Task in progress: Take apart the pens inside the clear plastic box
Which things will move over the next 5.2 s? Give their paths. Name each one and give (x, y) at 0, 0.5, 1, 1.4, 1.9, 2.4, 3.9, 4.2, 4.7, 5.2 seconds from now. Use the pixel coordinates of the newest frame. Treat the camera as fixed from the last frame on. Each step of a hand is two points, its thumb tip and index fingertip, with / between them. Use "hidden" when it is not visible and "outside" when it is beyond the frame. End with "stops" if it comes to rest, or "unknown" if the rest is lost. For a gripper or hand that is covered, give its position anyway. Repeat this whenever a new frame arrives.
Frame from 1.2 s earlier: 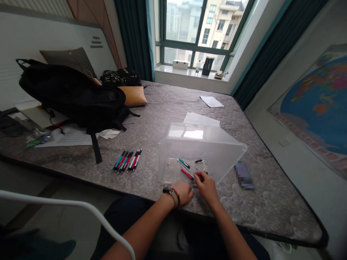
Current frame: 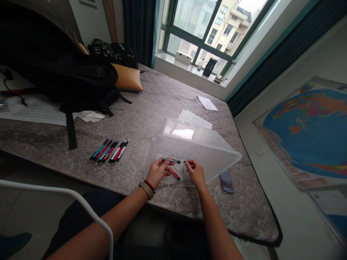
teal pen barrel: (170, 160) (164, 162) (165, 165) stops
black pen grip section: (188, 161) (188, 161) (187, 161) (187, 161) (189, 159) (174, 166) (171, 162) (175, 166) stops
left hand: (171, 159)/(171, 161) (168, 163)/(166, 161) (168, 164)/(165, 163) (169, 163)/(164, 160) (169, 164)/(171, 163) (175, 169)/(175, 166) stops
right hand: (187, 161)/(186, 163) (188, 165)/(187, 163) (188, 162)/(186, 161) (188, 165)/(185, 160) (187, 161)/(186, 159) (177, 166)/(176, 163) (185, 162)/(184, 161) (180, 162)/(179, 159) (178, 164)/(177, 162) (176, 167)/(175, 165)

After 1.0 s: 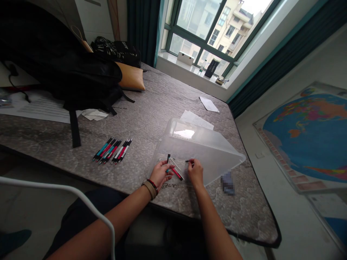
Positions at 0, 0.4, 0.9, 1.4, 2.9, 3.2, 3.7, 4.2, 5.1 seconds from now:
black pen grip section: (189, 161) (189, 161) (191, 160) (177, 166) (174, 162) (177, 166) stops
left hand: (172, 164)/(169, 163) (172, 163)/(167, 160) (172, 164)/(174, 164) (179, 169)/(178, 166) stops
right hand: (190, 163)/(188, 161) (190, 165)/(187, 160) (190, 161)/(189, 160) (181, 166)/(179, 164) (188, 163)/(186, 162) (184, 162)/(182, 159) (182, 164)/(180, 162) (178, 167)/(178, 165) (191, 161)/(191, 158)

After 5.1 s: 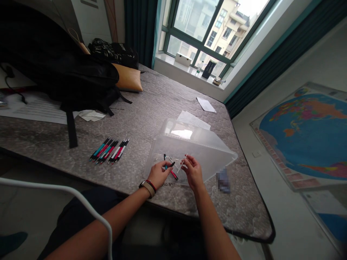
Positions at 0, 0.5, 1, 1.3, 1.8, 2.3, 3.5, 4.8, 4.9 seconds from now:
thin white ink refill: (182, 164) (180, 160) (178, 160) (173, 161) (178, 162) (174, 158) (172, 154) stops
right hand: (186, 160)/(187, 157) (183, 160)/(181, 159) (185, 161)/(180, 162) (177, 164)/(174, 162) (182, 161)/(178, 162) (184, 161)/(184, 157) (179, 166)/(178, 164) (176, 170)/(178, 168) (175, 170)/(177, 168)

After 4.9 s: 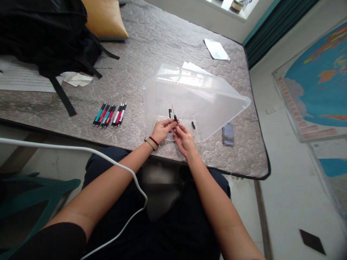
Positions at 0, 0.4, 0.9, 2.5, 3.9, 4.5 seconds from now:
teal pen barrel: (172, 125) (173, 125) (173, 126) (164, 123) (175, 133) (179, 139)
black pen grip section: (175, 118) (176, 119) (177, 119) (170, 118) (182, 132) (185, 139)
thin white ink refill: (173, 110) (173, 111) (174, 111) (170, 111) (186, 127) (192, 137)
left hand: (179, 123)/(179, 120) (179, 124)/(180, 121) (180, 124)/(182, 123) (174, 122)/(171, 121) (182, 136)/(182, 134) (186, 142)/(186, 140)
right hand: (177, 128)/(179, 125) (179, 125)/(177, 126) (181, 123)/(177, 129) (194, 118)/(190, 122) (196, 124)/(195, 120) (193, 124)/(193, 120)

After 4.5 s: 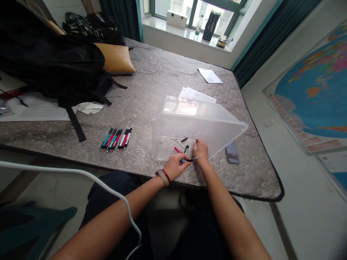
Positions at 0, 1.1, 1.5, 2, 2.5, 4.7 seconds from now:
teal pen barrel: (183, 160) (177, 153) (177, 153) (177, 153) (177, 153) (171, 149)
black pen grip section: (190, 160) (184, 151) (185, 151) (184, 151) (184, 150) (179, 146)
thin white ink refill: (196, 157) (188, 145) (189, 144) (189, 144) (188, 144) hidden
left hand: (191, 163)/(190, 161) (185, 155)/(183, 153) (185, 155)/(183, 154) (185, 155)/(183, 154) (185, 154)/(183, 153) (179, 149)/(179, 148)

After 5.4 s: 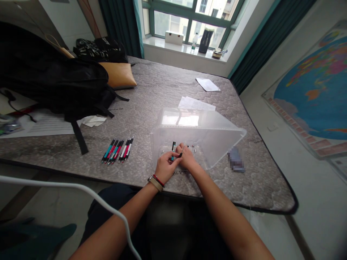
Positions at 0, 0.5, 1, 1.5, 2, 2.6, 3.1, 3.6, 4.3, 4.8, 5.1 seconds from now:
teal pen barrel: (172, 159) (173, 158) (177, 161) (180, 162) (187, 154) (182, 156) (182, 155) stops
black pen grip section: (180, 155) (181, 155) (184, 159) (186, 161) (187, 160) (187, 159) stops
thin white ink refill: hidden (184, 149) (189, 150) (191, 153) (190, 153) (188, 152) (187, 151) stops
left hand: (181, 159)/(180, 157) (182, 159)/(181, 157) (185, 162)/(184, 160) (187, 164)/(187, 162) (187, 164)/(188, 162) (187, 163)/(189, 160) stops
right hand: (177, 153)/(176, 152) (188, 146)/(186, 145) (189, 147)/(187, 143) (183, 149)/(181, 147) (189, 144)/(190, 146) (181, 150)/(181, 151) (186, 146)/(187, 148) (190, 148)/(188, 150) (187, 150)/(185, 151) (183, 158)/(180, 152) (187, 150)/(185, 146)

